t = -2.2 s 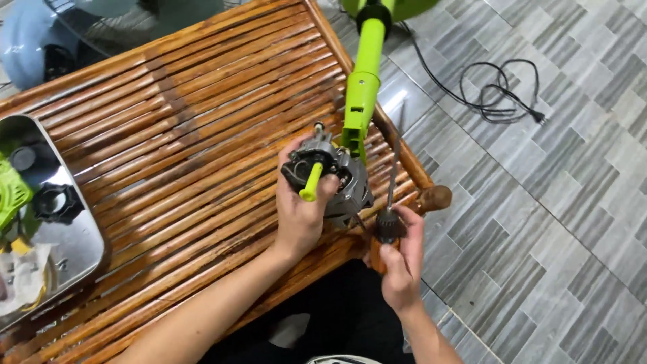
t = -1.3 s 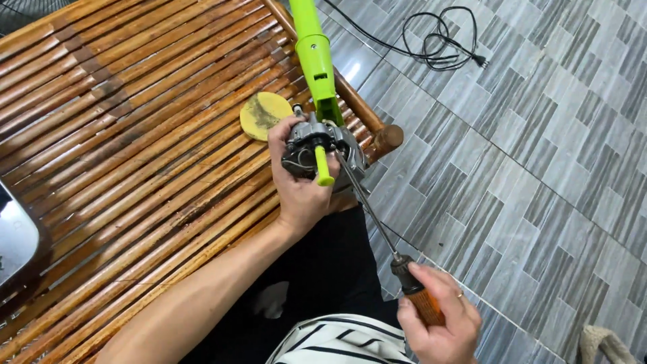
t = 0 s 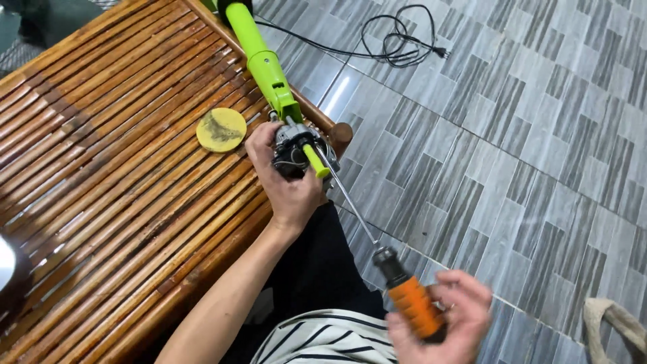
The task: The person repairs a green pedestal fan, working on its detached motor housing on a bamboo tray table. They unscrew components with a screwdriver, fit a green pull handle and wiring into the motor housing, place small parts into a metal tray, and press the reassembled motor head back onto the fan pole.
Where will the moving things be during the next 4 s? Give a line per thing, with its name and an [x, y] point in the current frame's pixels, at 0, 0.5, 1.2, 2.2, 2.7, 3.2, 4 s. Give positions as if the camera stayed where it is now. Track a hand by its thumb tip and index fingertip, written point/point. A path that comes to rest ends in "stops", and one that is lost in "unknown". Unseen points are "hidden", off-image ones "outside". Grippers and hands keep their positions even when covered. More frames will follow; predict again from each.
orange-handled screwdriver: [378, 248] [380, 243] [401, 227] [402, 225] [403, 226] [392, 232] [393, 236]
left hand: [312, 151]/[284, 123] [311, 152]/[285, 124] [314, 150]/[289, 122] [318, 146]/[293, 116] stops
right hand: [402, 316]/[439, 293] [400, 308]/[443, 275] [430, 268]/[450, 268] [432, 257]/[436, 265] [435, 278]/[446, 239] [420, 292]/[428, 250] [421, 283]/[413, 252]

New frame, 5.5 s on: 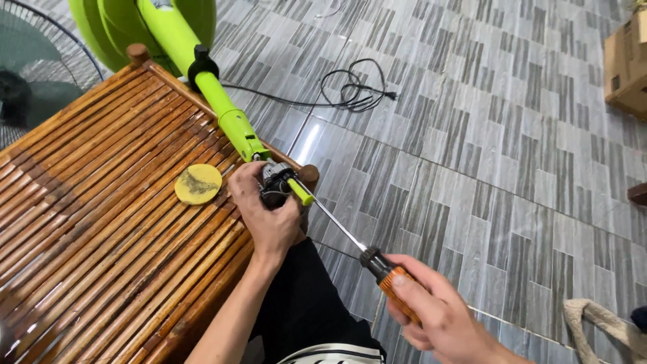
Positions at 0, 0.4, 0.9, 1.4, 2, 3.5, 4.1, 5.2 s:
orange-handled screwdriver: [365, 251] [362, 253] [324, 231] [218, 288] [160, 283] stops
metal fan motor with green pull knob: [280, 185] [253, 197] [186, 240] outside [5, 273] outside [11, 294] [1, 278]
green pedestal fan stand: [203, 71] [203, 81] [201, 88] [170, 99] [194, 93] [205, 111] [206, 108] [213, 111]
left hand: [294, 187]/[267, 162] [266, 198]/[236, 170] [199, 249]/[172, 198] outside [10, 288]/outside [40, 314]/outside [64, 333]/outside [26, 318]/outside
right hand: [397, 276]/[373, 266] [406, 277]/[376, 263] [341, 271]/[336, 243] [255, 301]/[233, 275] [145, 183]/[91, 169] [104, 201]/[97, 194] [97, 201]/[99, 192] [73, 192]/[87, 180]

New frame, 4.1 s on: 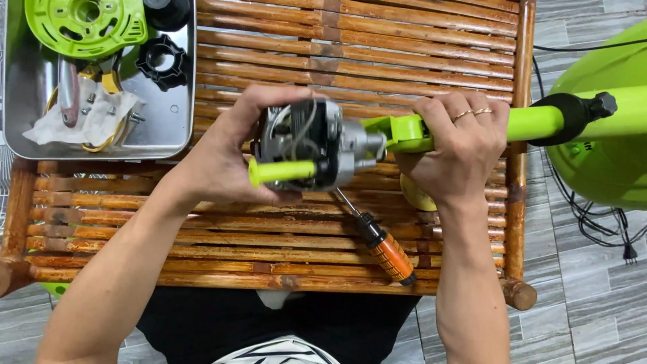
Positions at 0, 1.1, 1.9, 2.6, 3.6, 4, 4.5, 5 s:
metal fan motor with green pull knob: [311, 144] [335, 139] [335, 114] [333, 75] [338, 130] [342, 96] [340, 79] [342, 105]
green pedestal fan stand: [558, 119] [583, 138] [599, 140] [599, 140] [583, 140] stops
left hand: [297, 203]/[304, 101] [305, 179]/[340, 71] [300, 171]/[319, 61] [308, 147]/[314, 47] [311, 157]/[326, 75] [312, 152]/[313, 56] [322, 146]/[317, 53] [312, 163]/[324, 63]
right hand: [403, 109]/[414, 105] [420, 98]/[440, 100] [427, 97]/[448, 89] [420, 95]/[447, 90] [413, 91]/[442, 88] [421, 92]/[440, 90] stops

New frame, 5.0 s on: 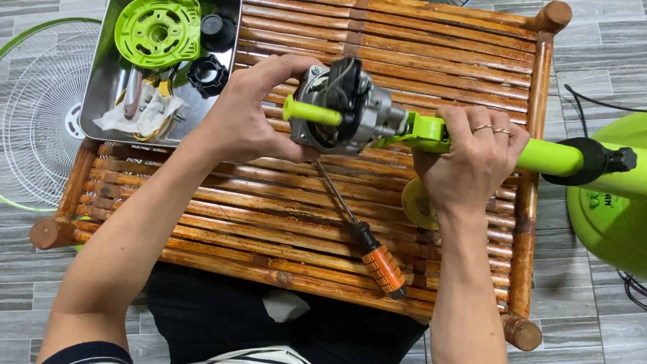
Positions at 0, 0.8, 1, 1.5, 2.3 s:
metal fan motor with green pull knob: [342, 108] [337, 131] [340, 111] [339, 92] [332, 143]
left hand: [313, 158]/[327, 72] [309, 169]/[334, 87] [314, 159]/[323, 77] [320, 149]/[321, 73] [288, 161]/[329, 106]
right hand: [424, 108]/[441, 107] [424, 111]/[443, 110] [428, 112]/[440, 109] [404, 117]/[438, 110] [420, 114]/[437, 111]

